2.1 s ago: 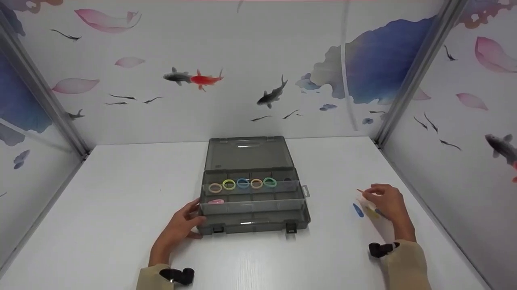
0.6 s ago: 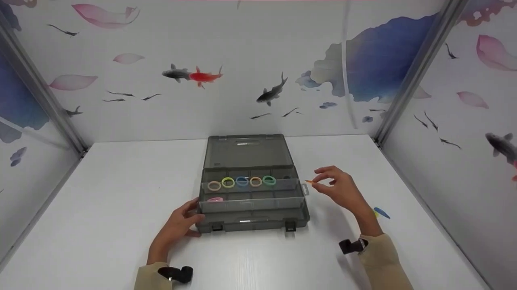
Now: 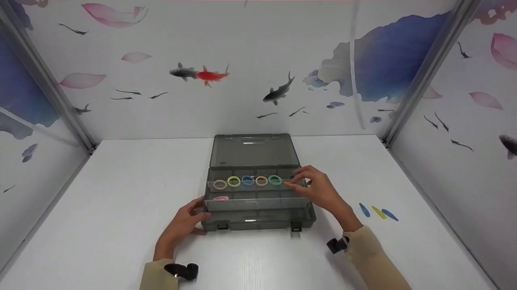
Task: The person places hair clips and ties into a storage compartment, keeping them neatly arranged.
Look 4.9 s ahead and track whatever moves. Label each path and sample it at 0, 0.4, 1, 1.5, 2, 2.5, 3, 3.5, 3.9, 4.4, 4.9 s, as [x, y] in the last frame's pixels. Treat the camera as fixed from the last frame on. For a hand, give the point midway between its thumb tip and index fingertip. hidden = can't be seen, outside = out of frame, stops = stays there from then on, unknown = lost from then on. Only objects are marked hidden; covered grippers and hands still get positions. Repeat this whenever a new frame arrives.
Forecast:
orange hair clip: [288, 184] [269, 184] [249, 187] [237, 190] [236, 194] [235, 196] stops
right hand: [293, 187] [273, 187] [255, 189] [244, 192] [242, 195] [239, 198] [239, 198] [244, 190] [262, 196] [309, 180] [340, 179]

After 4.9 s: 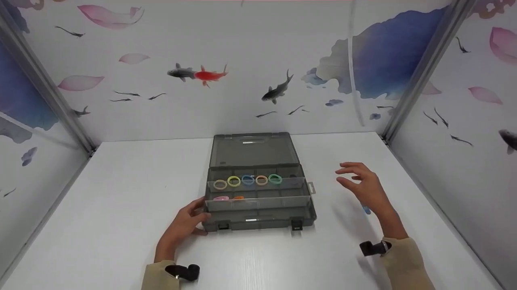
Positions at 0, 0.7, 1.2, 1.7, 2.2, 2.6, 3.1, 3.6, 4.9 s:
blue hair clip: [391, 212] [391, 212] [391, 212] [390, 210] [389, 209] [387, 208] [386, 206] [381, 198] [346, 181]
right hand: [340, 176] [380, 184] [389, 203] [391, 211] [389, 211] [388, 210] [388, 207] [383, 198] [349, 184]

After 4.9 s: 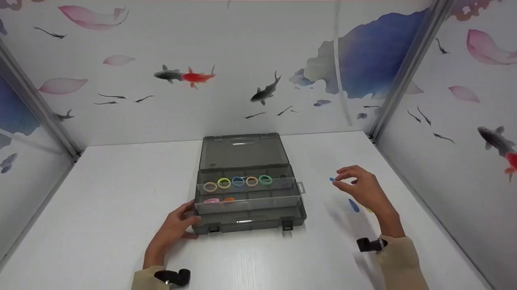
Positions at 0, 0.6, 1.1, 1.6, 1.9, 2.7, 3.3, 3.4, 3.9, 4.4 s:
blue hair clip: [334, 180] [317, 177] [285, 173] [252, 176] [241, 182] [235, 188] [238, 191] [238, 192] [240, 199] [242, 202]
right hand: [338, 183] [321, 180] [291, 177] [259, 180] [246, 186] [240, 191] [244, 193] [244, 194] [244, 197] [249, 190]

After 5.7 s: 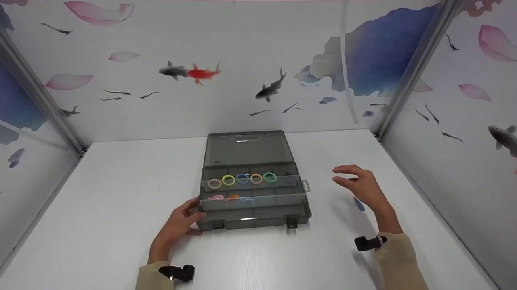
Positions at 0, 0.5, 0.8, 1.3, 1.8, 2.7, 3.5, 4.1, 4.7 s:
right hand: [336, 176] [363, 188] [372, 195] [372, 203] stops

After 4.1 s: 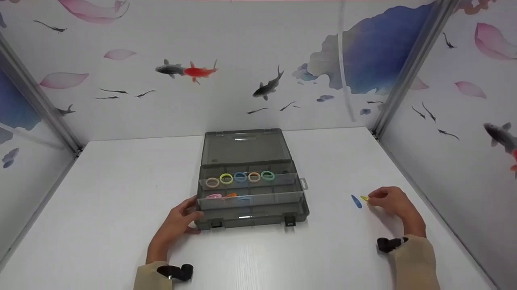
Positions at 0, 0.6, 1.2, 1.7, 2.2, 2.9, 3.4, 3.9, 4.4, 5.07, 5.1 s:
yellow hair clip: [366, 198] [365, 199] [362, 198] [353, 186] [341, 179] [316, 162] [281, 171] [265, 182] [262, 188] [262, 192] [262, 192]
right hand: [372, 201] [371, 203] [369, 201] [359, 189] [348, 182] [321, 167] [289, 174] [272, 184] [269, 189] [269, 193] [269, 193]

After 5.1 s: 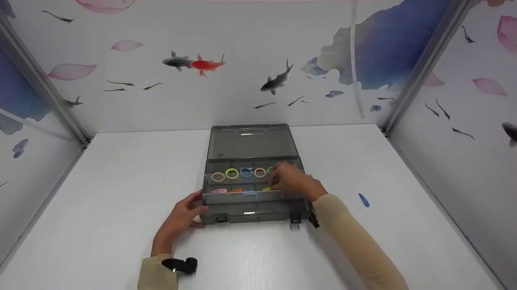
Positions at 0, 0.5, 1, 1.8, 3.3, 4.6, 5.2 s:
blue hair clip: [364, 200] [364, 200] [364, 200] hidden [363, 198] [359, 194] [349, 183]
right hand: [275, 189] [274, 189] [284, 184] [339, 176] [367, 202] [365, 197] [353, 185]

